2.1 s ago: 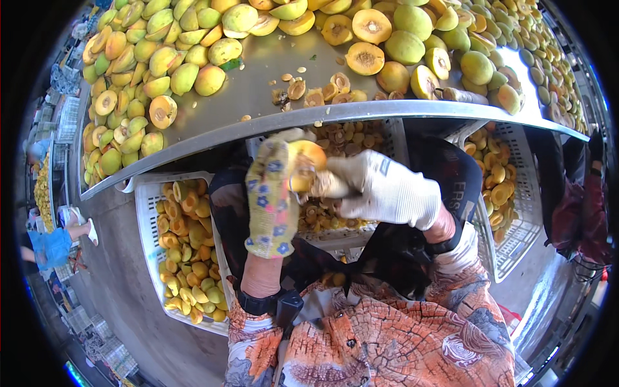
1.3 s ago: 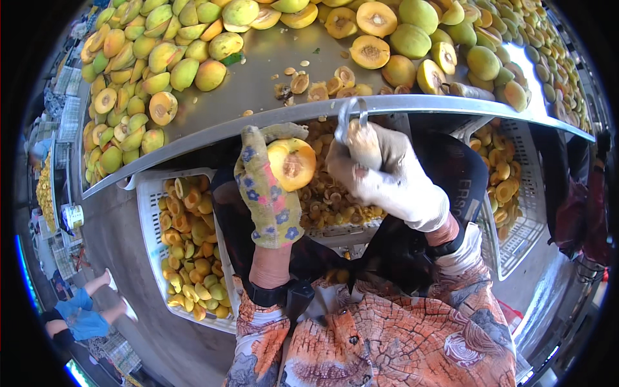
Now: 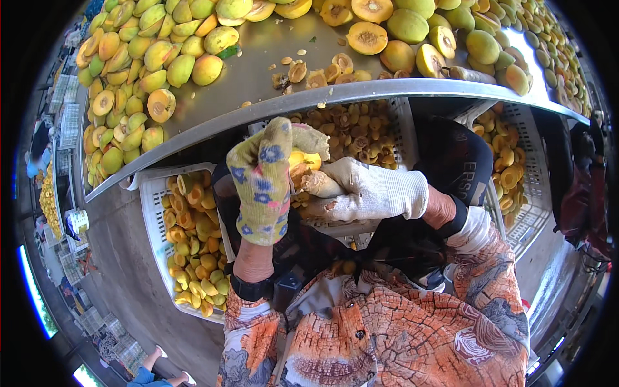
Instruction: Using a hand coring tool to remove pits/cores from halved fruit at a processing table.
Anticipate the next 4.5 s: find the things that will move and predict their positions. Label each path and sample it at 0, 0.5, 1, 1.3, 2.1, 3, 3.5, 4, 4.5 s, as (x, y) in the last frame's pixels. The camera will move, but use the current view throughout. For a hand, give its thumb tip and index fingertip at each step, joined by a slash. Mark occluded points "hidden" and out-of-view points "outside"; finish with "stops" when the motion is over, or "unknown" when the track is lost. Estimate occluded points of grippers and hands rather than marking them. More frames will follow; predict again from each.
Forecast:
wooden-handled loop coring tool: (317, 183) (306, 197) (314, 175) (315, 181) (305, 183) (308, 200) (319, 188) (325, 182) (305, 169)
yellow peach half: (302, 164) (280, 187) (298, 148) (300, 154) (296, 156) (250, 146) hidden hidden hidden
yellow peach half: (367, 38) (367, 38) (367, 38) (367, 38) (367, 38) (367, 38) (367, 38) (370, 33) (268, 152)
left hand: (279, 123)/(301, 131) (224, 171)/(276, 133) (288, 112)/(312, 120) (301, 108)/(323, 113) (282, 125)/(309, 131) (196, 112)/(234, 110) (186, 129)/(178, 126) (367, 34)/(350, 17) (207, 130)/(263, 108)
right hand: (317, 211)/(315, 197) (307, 221)/(327, 231) (314, 211)/(328, 218) (312, 213)/(335, 221) (313, 214)/(330, 221) (320, 219)/(335, 228) (371, 220)/(365, 214) (335, 209)/(336, 190) (297, 201)/(301, 180)

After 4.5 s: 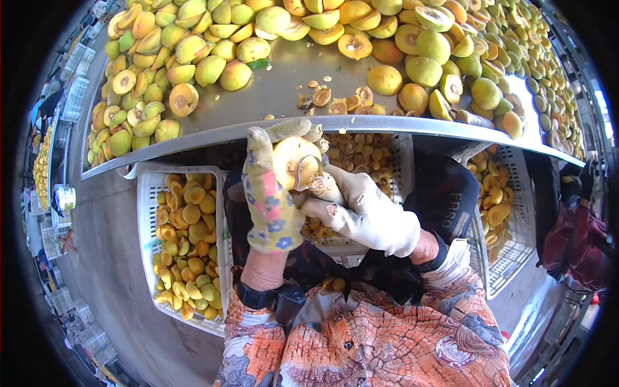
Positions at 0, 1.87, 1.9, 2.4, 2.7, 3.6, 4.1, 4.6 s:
wooden-handled loop coring tool: (322, 184) (333, 199) (331, 200) (332, 213) (314, 196) (346, 197) (366, 181) (394, 156)
yellow peach half: (385, 79) (385, 79) (385, 79) (385, 79) (385, 79) (385, 79) (386, 72) (387, 61)
left hand: (243, 131)/(293, 122) (196, 144)/(188, 123) (221, 126)/(214, 103) (357, 83)/(347, 59) (380, 107)/(368, 96) (348, 114)/(348, 107) (355, 88)/(377, 73) (368, 41)/(381, 43)
right hand: (313, 210)/(315, 194) (343, 219)/(347, 202) (344, 220)/(348, 204) (345, 228)/(346, 216) (343, 218)/(342, 204) (354, 220)/(357, 205) (322, 214)/(321, 203) (388, 179)/(387, 153)

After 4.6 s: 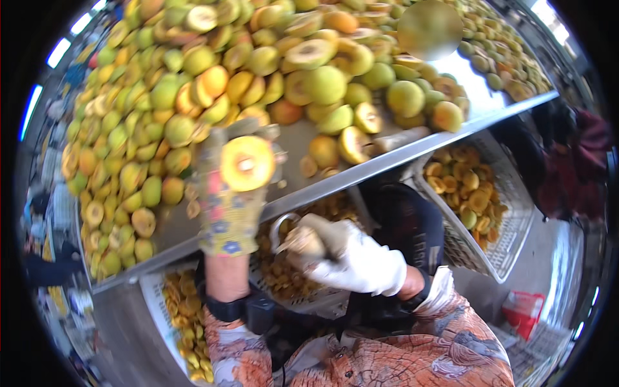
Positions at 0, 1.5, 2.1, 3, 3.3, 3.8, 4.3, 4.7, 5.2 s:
wooden-handled loop coring tool: (300, 240) (276, 243) (262, 249) (275, 275) (279, 266) (276, 291) (285, 270) (290, 273) (293, 275)
yellow peach half: (247, 163) (256, 227) (238, 240) (254, 264) (267, 248) (266, 266) (194, 279) hidden hidden
yellow peach half: (143, 223) (143, 223) (143, 223) (143, 223) (143, 223) (143, 223) (143, 223) (143, 223) (156, 229)
left hand: (228, 145)/(249, 129) (231, 222)/(237, 208) (243, 231)/(244, 209) (199, 267)/(238, 213) (238, 218)/(274, 225) (234, 241)/(264, 241) (157, 253)/(192, 258) (149, 289)/(142, 286) (169, 208)/(161, 199)
right hand: (298, 266)/(294, 238) (273, 269)/(271, 256) (261, 269)/(277, 280) (282, 290)/(290, 301) (278, 292)/(289, 298) (288, 312)/(302, 309) (292, 311)/(290, 307) (337, 282)/(332, 273) (309, 285)/(305, 269)

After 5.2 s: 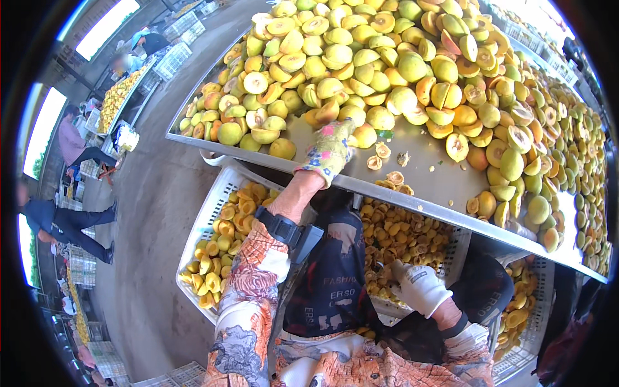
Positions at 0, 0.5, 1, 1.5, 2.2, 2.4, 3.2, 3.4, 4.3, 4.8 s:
wooden-handled loop coring tool: (387, 270) (423, 234) (430, 228) (424, 231) (413, 232) (418, 235) (456, 207) (457, 206) (431, 231) (423, 241)
yellow peach half: (359, 149) (423, 181) (442, 210) (446, 215) (446, 221) (446, 225) (455, 205) (451, 215) (468, 218) (454, 233)
left hand: (350, 141)/(349, 129) (397, 136)/(419, 150) (418, 165)/(433, 178) (420, 182)/(430, 190) (426, 195)/(421, 192) (428, 199)/(421, 191) (432, 184)/(438, 173) (434, 198)/(436, 187) (434, 202)/(441, 182) (431, 207)/(435, 199)
right hand: (393, 286)/(398, 272) (416, 253)/(418, 239) (422, 243)/(422, 231) (418, 245)/(412, 230) (405, 250)/(399, 233) (409, 252)/(401, 239) (439, 218)/(431, 219) (443, 216)/(435, 211) (423, 243)/(420, 233) (414, 254)/(410, 241)

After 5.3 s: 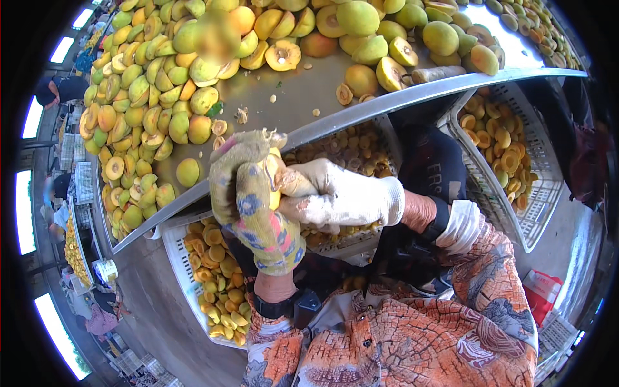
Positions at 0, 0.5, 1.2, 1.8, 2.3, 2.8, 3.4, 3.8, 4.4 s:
wooden-handled loop coring tool: (290, 182) (288, 155) (277, 172) (275, 167) (292, 177) (287, 177) (280, 177) (277, 174) (276, 183)
yellow peach half: (275, 177) (268, 149) (256, 161) (257, 155) (271, 165) (270, 163) (263, 161) (262, 158) (261, 168)
left hand: (249, 165)/(257, 144) (229, 137)/(252, 112) (238, 130)/(259, 128) (242, 124)/(254, 124) (256, 142)/(269, 134) (250, 144)/(264, 134) (246, 143)/(264, 130) (239, 135)/(251, 122) (244, 141)/(263, 126)
right hand: (284, 207)/(288, 211) (277, 179)/(293, 198) (269, 197)/(271, 199) (268, 192)/(266, 192) (282, 200)/(281, 189) (276, 203)/(277, 211) (272, 204)/(285, 222) (272, 199)/(286, 213) (271, 211)/(297, 222)

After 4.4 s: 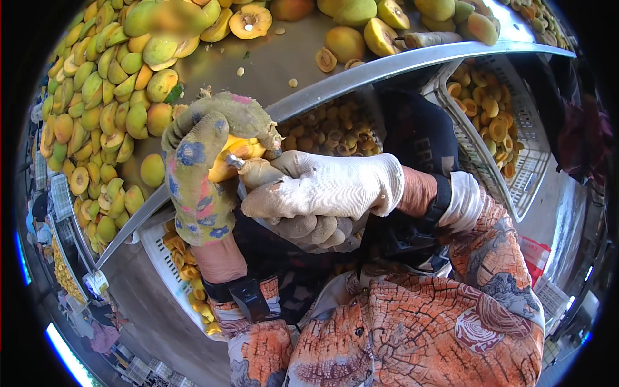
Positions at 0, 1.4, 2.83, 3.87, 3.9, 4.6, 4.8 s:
wooden-handled loop coring tool: (256, 173) (271, 162) (288, 179) (324, 168) (327, 168) (308, 200) (309, 200)
yellow peach half: (235, 157) (261, 133) (299, 134) hidden hidden hidden hidden
peach half with ragged pit: (251, 21) (251, 21) (251, 21) (251, 21) (251, 21) (256, 72) (258, 91)
left hand: (209, 126)/(233, 103) (238, 104)/(250, 93) (283, 121)/(277, 82) (179, 245)/(169, 238) (182, 242)/(172, 235) (278, 13)/outside (281, 17)/outside
right hand: (254, 210)/(287, 219) (269, 196)/(292, 209) (300, 198)/(325, 212) (336, 185)/(330, 157) (338, 185)/(332, 157) (326, 207)/(321, 184) (322, 210)/(320, 187)

